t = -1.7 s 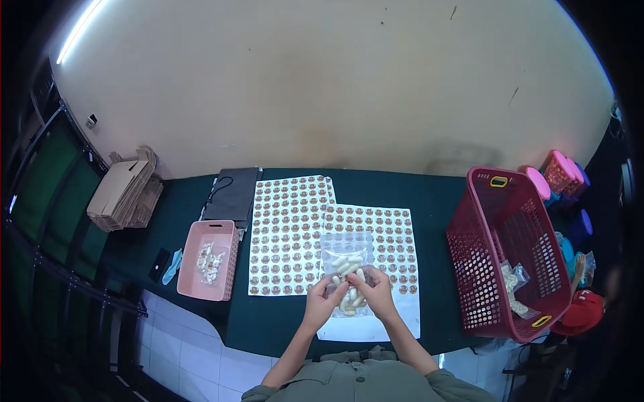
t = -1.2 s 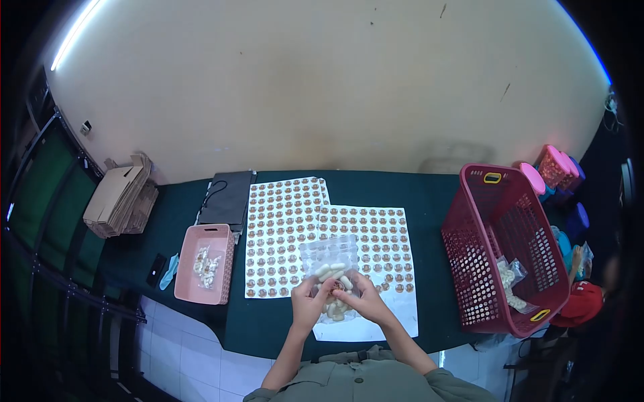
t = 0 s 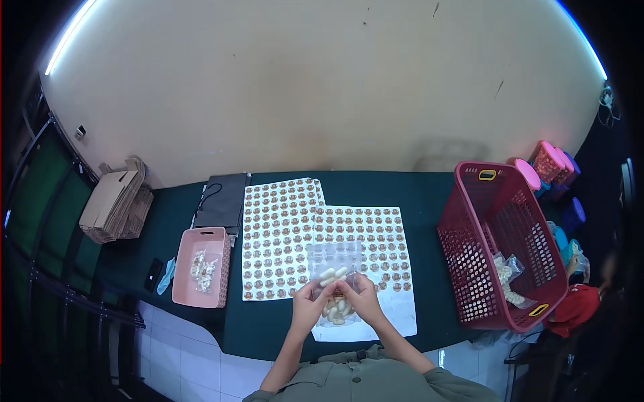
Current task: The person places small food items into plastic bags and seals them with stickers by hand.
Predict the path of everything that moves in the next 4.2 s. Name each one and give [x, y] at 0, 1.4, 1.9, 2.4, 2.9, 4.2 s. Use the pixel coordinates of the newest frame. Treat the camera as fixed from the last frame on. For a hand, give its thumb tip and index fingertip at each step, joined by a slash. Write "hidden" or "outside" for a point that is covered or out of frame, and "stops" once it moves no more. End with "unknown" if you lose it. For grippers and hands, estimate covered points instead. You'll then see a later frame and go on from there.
clear zip bag of white snacks: [335, 283] [332, 306] [336, 299] [351, 306] [378, 291] [353, 289]
left hand: [331, 287]/[329, 278] [334, 296]/[332, 294] [336, 286]/[339, 287] [352, 283]/[355, 286] [390, 296]/[390, 286] [357, 268]/[353, 260]
right hand: [339, 283]/[338, 284] [344, 301]/[347, 296] [357, 307]/[364, 302] [383, 311]/[388, 310] [397, 293]/[399, 288] [384, 287]/[383, 285]

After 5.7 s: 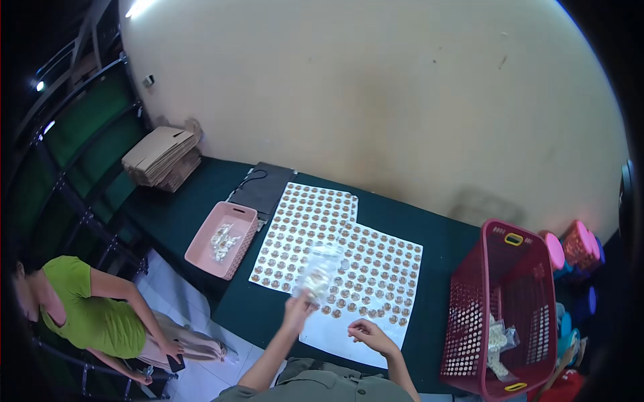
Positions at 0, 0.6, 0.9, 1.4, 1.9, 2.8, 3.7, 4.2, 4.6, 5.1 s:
clear zip bag of white snacks: [317, 274] [225, 242] stops
clear zip bag of white snacks: hidden hidden hidden hidden [488, 307] [329, 288] [335, 263] [318, 284] [325, 284] [328, 288]
left hand: [306, 291]/[310, 290] [278, 296]/[269, 292] [352, 340]/[343, 317] [353, 340]/[342, 317] [353, 340]/[341, 317] [321, 296]/[324, 295] [335, 275]/[333, 264] [316, 293]/[314, 284] [324, 294]/[321, 287] [327, 299]/[326, 291]
right hand: [350, 331]/[349, 329] [416, 319]/[414, 329] [500, 259]/[496, 273] [480, 315]/[488, 307] [488, 300]/[495, 298] [358, 295]/[351, 300] [360, 307]/[364, 306] [337, 322]/[342, 321] [349, 323]/[356, 321] [352, 321]/[355, 320]

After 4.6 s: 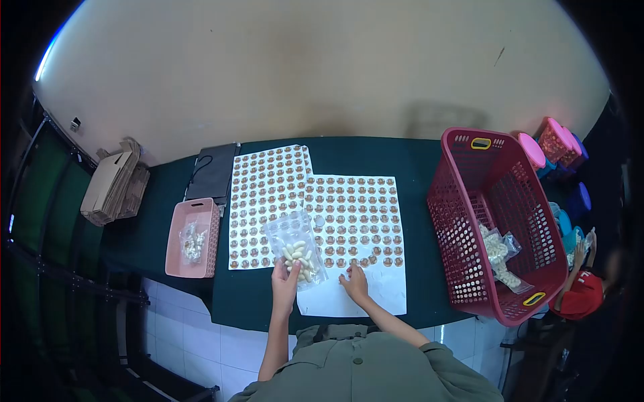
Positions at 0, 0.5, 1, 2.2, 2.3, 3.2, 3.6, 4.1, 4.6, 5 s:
clear zip bag of white snacks: [296, 250] [301, 253] [351, 241] [357, 235] [357, 235] [353, 243] [350, 239] [349, 239] [354, 246] [360, 248]
round orange sticker: [353, 262] [349, 271] [372, 254] [366, 261] [366, 262] [357, 252] [354, 250] [353, 247] [356, 254] [363, 258]
left hand: [298, 262]/[294, 254] [304, 265]/[300, 256] [353, 260]/[347, 246] [362, 255]/[354, 239] [362, 255]/[355, 240] [347, 256]/[346, 246] [348, 253]/[346, 245] [346, 254]/[344, 248] [352, 253]/[352, 252] [358, 261]/[356, 254]
right hand: [341, 278]/[348, 274] [343, 276]/[345, 273] [379, 252]/[376, 248] [371, 263]/[369, 256] [370, 264]/[370, 258] [364, 257]/[366, 254] [360, 254]/[364, 252] [360, 248]/[366, 244] [362, 252]/[366, 246] [367, 248]/[367, 246]

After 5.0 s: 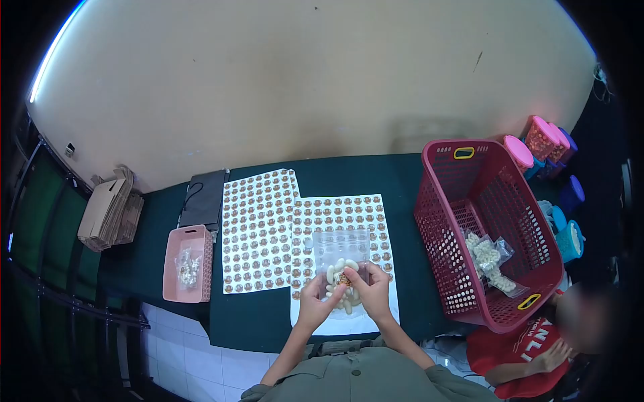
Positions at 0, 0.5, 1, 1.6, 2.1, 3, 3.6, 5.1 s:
clear zip bag of white snacks: [341, 270] [337, 266] [342, 266] [345, 263] [334, 261] [326, 283] [300, 278] [261, 252]
left hand: [340, 283]/[338, 276] [338, 279]/[337, 272] [341, 280]/[340, 274] [342, 271]/[342, 270] [330, 270]/[332, 269] [302, 263]/[309, 265] [286, 259]/[290, 261] [232, 240]/[242, 244]
right hand: [347, 271]/[348, 268] [345, 285]/[346, 268] [350, 278]/[349, 268] [352, 265]/[351, 264] [343, 276]/[341, 265] [325, 293]/[333, 276] [310, 282]/[319, 284] [322, 297]/[332, 299]

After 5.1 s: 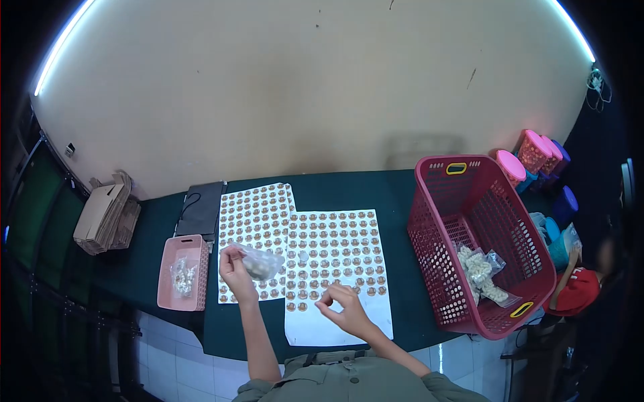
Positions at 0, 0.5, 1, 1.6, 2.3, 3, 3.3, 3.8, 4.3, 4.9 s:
clear zip bag of white snacks: [258, 262] [297, 292] [318, 275] [293, 281] [181, 275] stops
clear zip bag of white snacks: hidden hidden hidden hidden hidden hidden hidden [448, 250] [449, 238] [359, 169]
round orange sticker: hidden [306, 295] [318, 273] [288, 278] hidden hidden hidden hidden hidden hidden
left hand: [232, 248]/[241, 252] [273, 259]/[292, 246] [307, 293]/[316, 291] [283, 297]/[290, 295] [244, 308]/[240, 309] [326, 322]/[304, 305] [328, 322]/[304, 306] [329, 322]/[304, 306] [329, 321]/[305, 306] [331, 324]/[310, 303]
right hand: [318, 305]/[327, 307] [325, 307]/[320, 295] [324, 292]/[320, 296] [326, 298]/[326, 292] [358, 286]/[358, 282] [451, 251]/[453, 242] [437, 271]/[439, 265] [441, 267]/[448, 258] [451, 243]/[459, 239] [365, 179]/[364, 168]

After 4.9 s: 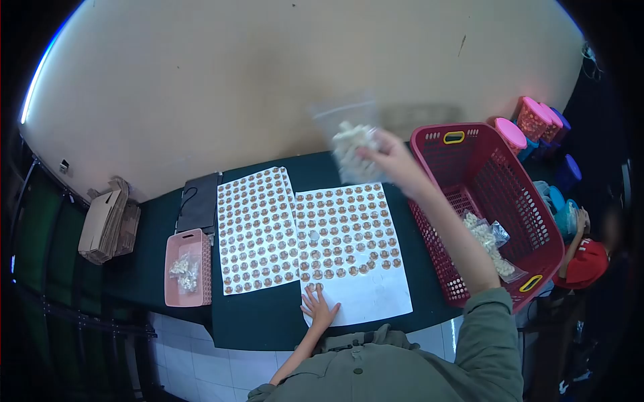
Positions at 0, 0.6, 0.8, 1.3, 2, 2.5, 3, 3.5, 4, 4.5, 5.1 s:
clear zip bag of white snacks: [351, 141] [316, 269] [309, 281] [270, 279] [299, 251] [328, 249] [326, 253] [325, 253] [326, 253] [329, 254] [330, 257]
round orange sticker: hidden hidden hidden [320, 287] [329, 244] [331, 257] [329, 258] [327, 258] [328, 258] [331, 259] [334, 264]
left hand: [340, 306]/[317, 286] [306, 291]/[310, 285] [313, 289]/[316, 284] [269, 283]/[273, 280] [292, 256]/[300, 252] [317, 256]/[328, 251] [328, 265]/[328, 253] [327, 267]/[325, 253] [327, 266]/[328, 254] [325, 261]/[331, 254] [330, 271]/[333, 259]
right hand: [359, 150]/[357, 139] [325, 275]/[327, 272] [318, 284]/[320, 284] [320, 288]/[325, 283] [335, 240]/[336, 235] [338, 252]/[344, 242] [336, 258]/[342, 246] [333, 258]/[340, 247] [332, 261]/[338, 246] [335, 266]/[339, 252] [343, 266]/[342, 254]

